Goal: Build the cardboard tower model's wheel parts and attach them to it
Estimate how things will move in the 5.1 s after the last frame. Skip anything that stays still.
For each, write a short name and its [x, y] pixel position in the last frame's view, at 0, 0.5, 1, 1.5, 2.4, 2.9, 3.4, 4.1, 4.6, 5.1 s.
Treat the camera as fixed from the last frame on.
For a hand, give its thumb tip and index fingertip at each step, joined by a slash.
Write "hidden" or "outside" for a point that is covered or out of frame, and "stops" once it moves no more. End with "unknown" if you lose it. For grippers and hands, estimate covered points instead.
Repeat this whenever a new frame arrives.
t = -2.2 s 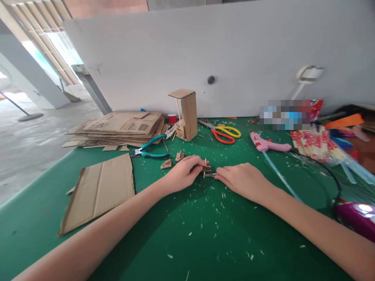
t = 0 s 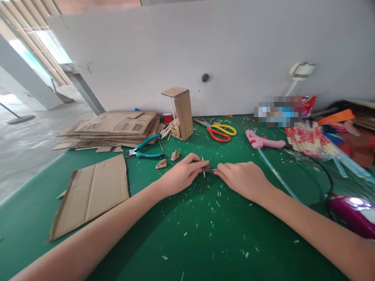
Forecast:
slim metal craft knife: [213, 171] [213, 170] [214, 168] [212, 168] [213, 172] [212, 171] [224, 159] [213, 167] [211, 174] [213, 172]
left hand: [200, 170]/[210, 163] [203, 169]/[211, 163] [203, 168]/[211, 162] [199, 168]/[207, 163] [197, 167]/[204, 164] [197, 167]/[205, 163] [199, 173]/[206, 167] [196, 169]/[208, 169] [195, 169]/[207, 172] [197, 172]/[211, 171]
right hand: [218, 172]/[226, 174] [219, 172]/[228, 175] [218, 171]/[227, 173] [217, 171]/[226, 173] [217, 173]/[226, 175] [218, 170]/[226, 173] [224, 161]/[228, 165] [216, 169]/[223, 172] stops

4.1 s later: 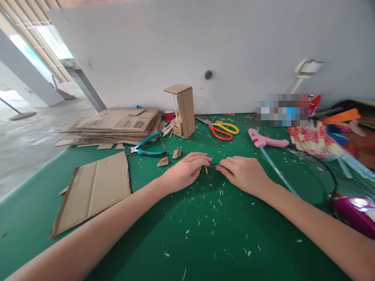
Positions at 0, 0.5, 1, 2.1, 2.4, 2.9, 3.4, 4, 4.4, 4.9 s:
left hand: [199, 167]/[211, 168] [198, 167]/[210, 170] [199, 170]/[213, 170] [203, 168]/[216, 166] [204, 168]/[216, 162] [205, 168]/[216, 164] [203, 168]/[218, 164] [202, 167]/[217, 160] [205, 168]/[216, 164] [203, 167]/[218, 163]

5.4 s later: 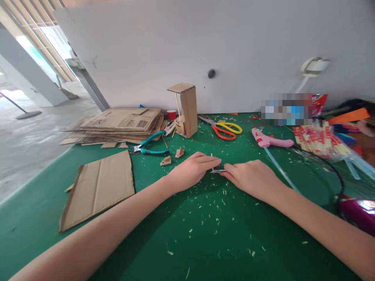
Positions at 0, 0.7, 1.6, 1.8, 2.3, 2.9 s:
left hand: [207, 166]/[223, 163] [208, 166]/[217, 163] [205, 167]/[217, 164] [205, 168]/[216, 167] [205, 170]/[219, 171] [206, 169]/[220, 170]

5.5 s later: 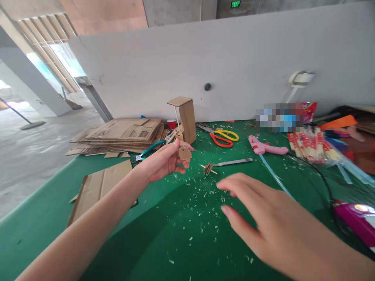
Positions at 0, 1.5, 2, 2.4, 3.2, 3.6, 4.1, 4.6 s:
small round cardboard piece: [185, 153] [194, 164] [196, 165] [195, 164] [195, 166] [197, 168] [194, 168] [189, 162]
left hand: [180, 139]/[191, 149] [202, 169]/[199, 161] [203, 172]/[202, 162] [199, 168]/[198, 161] [201, 169]/[201, 163] [201, 172]/[203, 166] [201, 171]/[201, 165] [190, 162]/[193, 152]

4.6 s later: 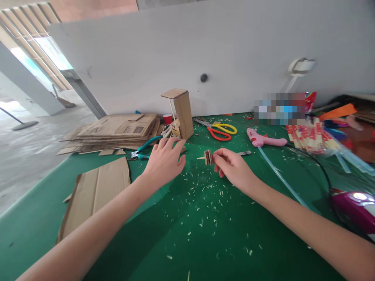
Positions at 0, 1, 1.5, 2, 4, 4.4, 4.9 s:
cardboard wheel on a wooden stick axle: [208, 158] [200, 157] stops
slim metal craft knife: [242, 154] [224, 151] [207, 165] [205, 163] [217, 155] [209, 161] [207, 165]
small round cardboard piece: [185, 156] [178, 146] stops
left hand: [186, 156]/[189, 145] [197, 156]/[201, 155] [196, 157]/[201, 154] [198, 158]/[201, 157] [244, 266]/[254, 259] [199, 155]/[203, 150] [197, 158]/[202, 155]
right hand: [212, 155]/[211, 161] [229, 154]/[232, 159] [218, 166]/[208, 164] [220, 167]/[207, 162] [223, 158]/[213, 154] [219, 164]/[209, 160] [219, 167]/[208, 163]

